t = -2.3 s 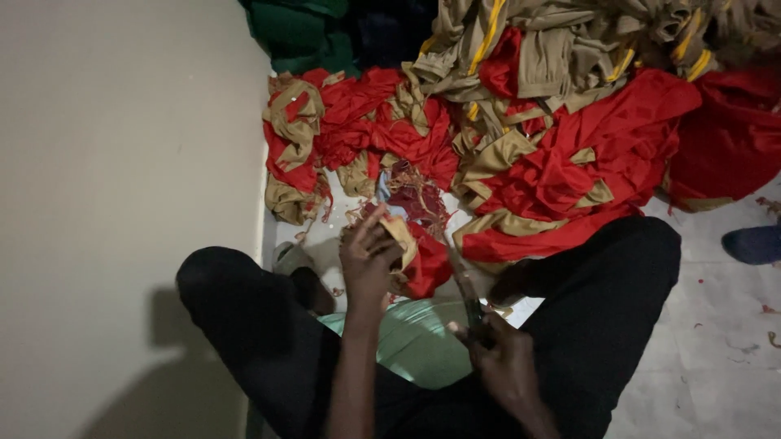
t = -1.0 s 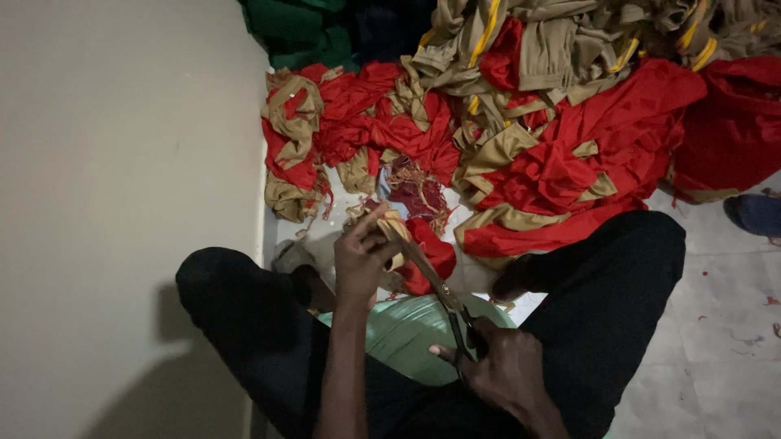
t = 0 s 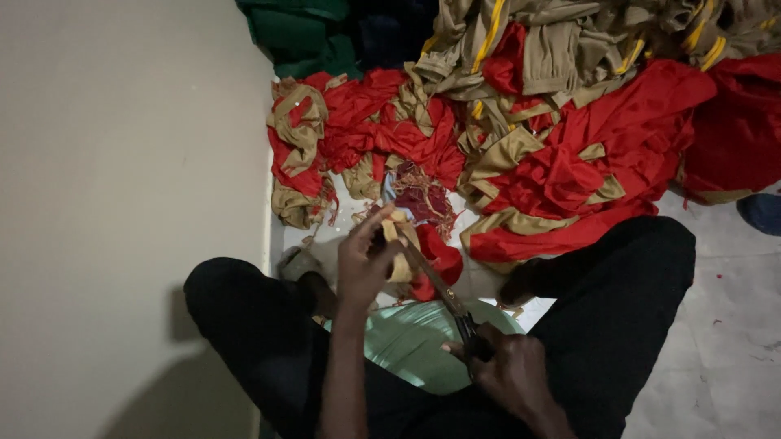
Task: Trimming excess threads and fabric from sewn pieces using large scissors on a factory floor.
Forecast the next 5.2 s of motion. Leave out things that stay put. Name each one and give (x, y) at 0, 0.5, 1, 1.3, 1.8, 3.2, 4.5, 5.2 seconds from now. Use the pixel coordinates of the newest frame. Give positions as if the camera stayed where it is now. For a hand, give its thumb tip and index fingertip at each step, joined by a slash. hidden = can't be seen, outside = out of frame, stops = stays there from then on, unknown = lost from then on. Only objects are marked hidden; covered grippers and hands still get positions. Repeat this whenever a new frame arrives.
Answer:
left hand: (401, 252)/(389, 207) (410, 251)/(378, 197) (401, 253)/(374, 196) (394, 248)/(359, 197) (410, 259)/(384, 198) (407, 261)/(375, 202) (392, 246)/(381, 214) (391, 260)/(371, 209)

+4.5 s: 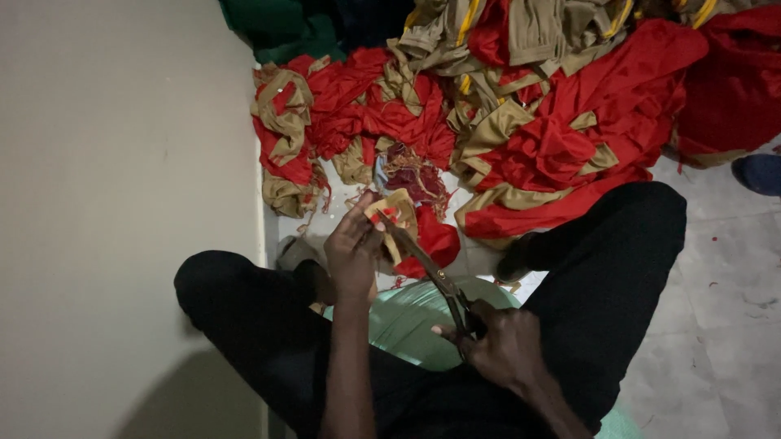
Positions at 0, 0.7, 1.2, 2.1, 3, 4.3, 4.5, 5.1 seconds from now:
large metal scissors with black handles: (442, 280) (438, 281) (440, 282) (441, 280) (463, 201) (458, 273) (462, 267) (458, 273)
red and tan sewn garment: (412, 235) (410, 236) (410, 236) (408, 236) (431, 251) (410, 241) stops
left hand: (382, 232)/(369, 200) (382, 247)/(359, 195) (396, 251)/(364, 194) (392, 250)/(366, 198) (413, 256)/(410, 255) (390, 244)/(373, 219) (392, 250)/(376, 215) (386, 246)/(379, 223)
right hand: (437, 331)/(474, 336) (436, 334)/(472, 337) (436, 331)/(471, 338) (438, 325)/(473, 333) (459, 263)/(463, 264) (487, 333)/(495, 304) (476, 323)/(489, 307) (481, 328)/(485, 323)

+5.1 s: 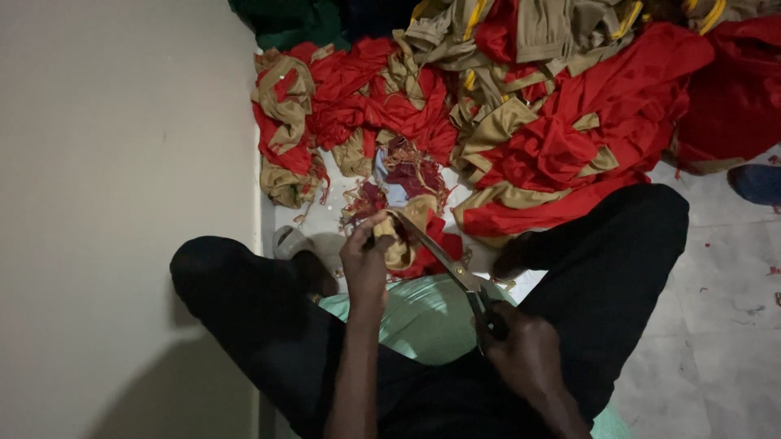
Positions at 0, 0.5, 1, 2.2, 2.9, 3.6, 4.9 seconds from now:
large metal scissors with black handles: (460, 272) (459, 264) (461, 281) (457, 150) (431, 60) (563, 1) (492, 46)
red and tan sewn garment: (416, 241) (425, 247) (417, 243) (434, 223) (417, 172) (463, 152) (416, 148)
left hand: (389, 241)/(384, 217) (393, 234)/(390, 230) (362, 223)/(377, 223) (418, 200)/(414, 188) (360, 101)/(358, 93) (440, 148)/(429, 122) (365, 107)/(372, 111)
right hand: (481, 328)/(486, 323) (483, 323)/(488, 312) (498, 346)/(500, 327) (456, 227)/(466, 201) (448, 133)/(448, 125) (537, 85)/(529, 87) (507, 117)/(514, 97)

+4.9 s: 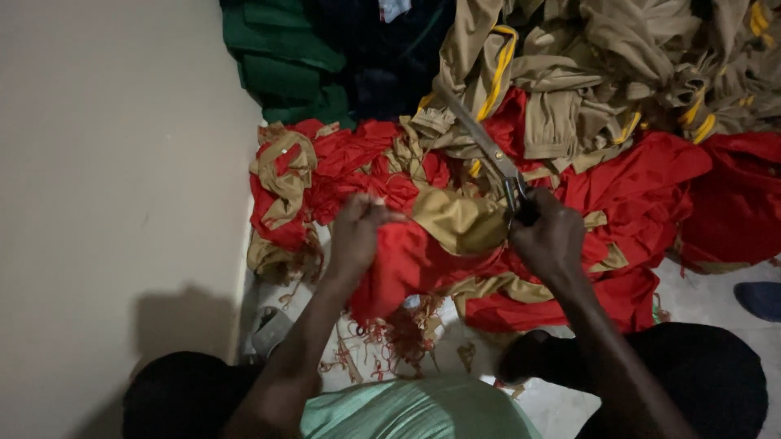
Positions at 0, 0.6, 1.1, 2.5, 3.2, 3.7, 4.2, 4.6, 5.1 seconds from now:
large metal scissors with black handles: (499, 159) (542, 143) (477, 162) (624, 138) (438, 181) (479, 166) (471, 184) (447, 174) (480, 161)
red and tan sewn garment: (427, 244) (451, 256) (430, 264) (481, 265) (427, 257) (443, 255) (423, 257) (410, 261) (453, 243)
left hand: (381, 204)/(386, 206) (433, 259)/(423, 224) (444, 244)/(433, 212) (442, 277)/(417, 293) (424, 219)/(407, 229) (437, 267)/(429, 272) (393, 209)/(400, 208) (386, 201)/(397, 201) (447, 223)/(437, 226)
right hand: (514, 221)/(520, 203) (534, 215)/(540, 202) (460, 233)/(474, 227) (577, 180)/(580, 193) (441, 239)/(446, 232) (453, 213)/(471, 213) (467, 235)/(473, 225) (446, 246)/(458, 229) (458, 231)/(478, 218)

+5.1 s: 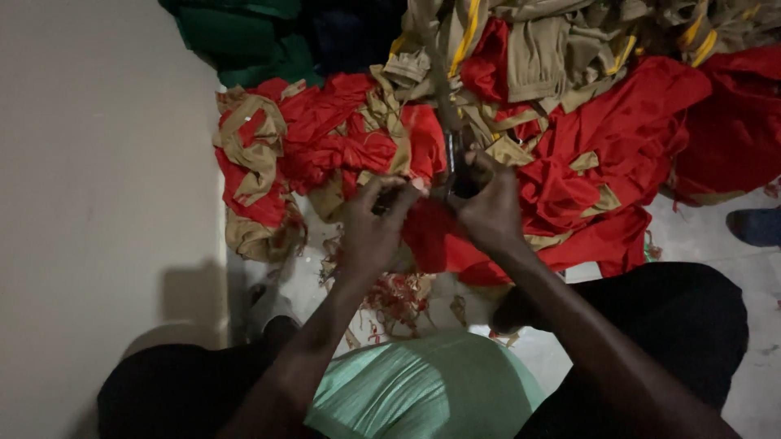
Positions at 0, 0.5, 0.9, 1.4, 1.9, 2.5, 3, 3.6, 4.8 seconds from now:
large metal scissors with black handles: (448, 112) (414, 134) (404, 155) (396, 175) (397, 168) (401, 146) (530, 93) (444, 113) (415, 168)
red and tan sewn garment: (427, 207) (400, 214) (362, 206) (327, 204) (346, 205) (392, 220) (430, 205) (415, 229) (394, 232)
left hand: (417, 186)/(409, 190) (404, 183)/(396, 174) (337, 163)/(336, 154) (294, 148)/(292, 139) (309, 141)/(317, 132) (358, 153)/(356, 154) (423, 212)/(413, 188) (428, 215)/(414, 183) (316, 167)/(325, 168)
right hand: (432, 193)/(452, 177) (425, 212)/(426, 196) (437, 213)/(443, 197) (434, 218)/(449, 204) (431, 218)/(438, 205) (410, 217)/(415, 207) (482, 148)/(493, 152) (430, 195)/(440, 184) (420, 222)/(430, 219)

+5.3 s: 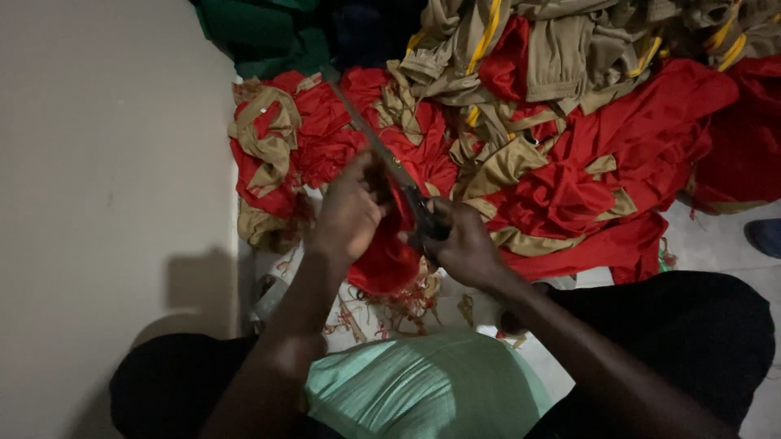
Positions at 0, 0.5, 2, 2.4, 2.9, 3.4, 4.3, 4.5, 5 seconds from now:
large metal scissors with black handles: (399, 173) (419, 177) (421, 179) (411, 183) (406, 192) (412, 183) (414, 200) stops
red and tan sewn garment: (388, 244) (365, 201) (360, 205) stops
left hand: (367, 136)/(367, 165) (295, 130)/(296, 139) (291, 132)/(302, 139) (301, 139)/(312, 144) (319, 154)/(309, 144) (320, 152)/(312, 136) (326, 162)/(310, 124) (318, 157)/(308, 125) (332, 157)/(305, 132)
right hand: (420, 240)/(417, 228) (444, 235)/(467, 222) (457, 237)/(468, 217) (445, 237)/(457, 223) (430, 248)/(450, 238) (452, 234)/(458, 224) (437, 259)/(459, 231) (444, 255)/(462, 229) (434, 252)/(447, 238)

